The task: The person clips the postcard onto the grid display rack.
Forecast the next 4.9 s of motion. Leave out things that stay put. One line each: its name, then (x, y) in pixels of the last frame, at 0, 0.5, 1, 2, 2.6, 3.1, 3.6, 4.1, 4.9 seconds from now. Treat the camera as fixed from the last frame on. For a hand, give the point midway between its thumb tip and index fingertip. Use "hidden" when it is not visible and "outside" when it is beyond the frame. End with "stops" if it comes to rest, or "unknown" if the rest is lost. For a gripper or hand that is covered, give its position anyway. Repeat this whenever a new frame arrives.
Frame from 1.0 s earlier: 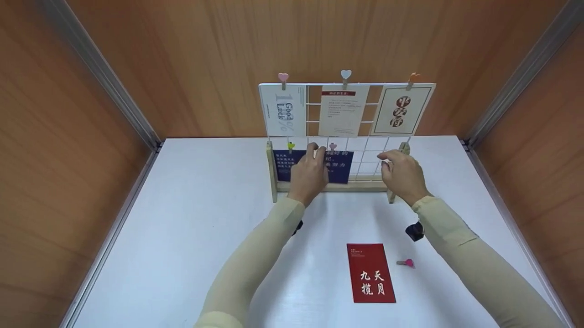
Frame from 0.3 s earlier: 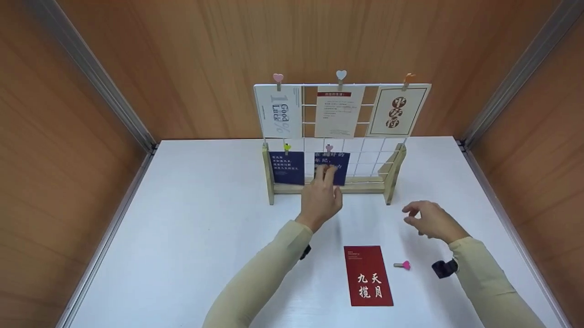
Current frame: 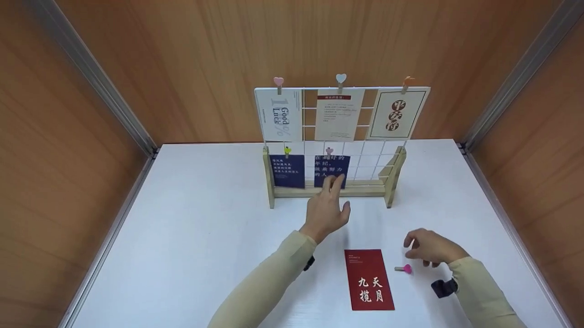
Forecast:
red postcard with white Chinese characters: (370, 279) (370, 279) (370, 278) (371, 267) (373, 228) (374, 199) (380, 175) (382, 168) (378, 170)
wooden clip with bright pink heart: (403, 269) (404, 268) (404, 271) (404, 268) (405, 269) (410, 271) (412, 276) (407, 243) (394, 161)
left hand: (342, 189) (355, 215) (356, 254) (358, 243) (363, 211) (366, 186) (369, 165) (368, 158) (365, 156)
right hand: (402, 253) (400, 272) (400, 275) (398, 270) (405, 264) (407, 269) (409, 273) (404, 243) (389, 161)

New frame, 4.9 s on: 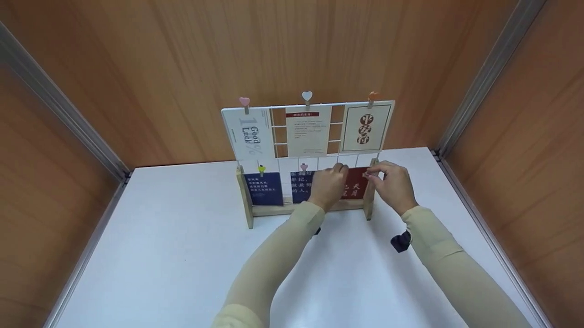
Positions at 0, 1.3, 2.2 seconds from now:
wooden clip with bright pink heart: (367, 174) (358, 164) hidden

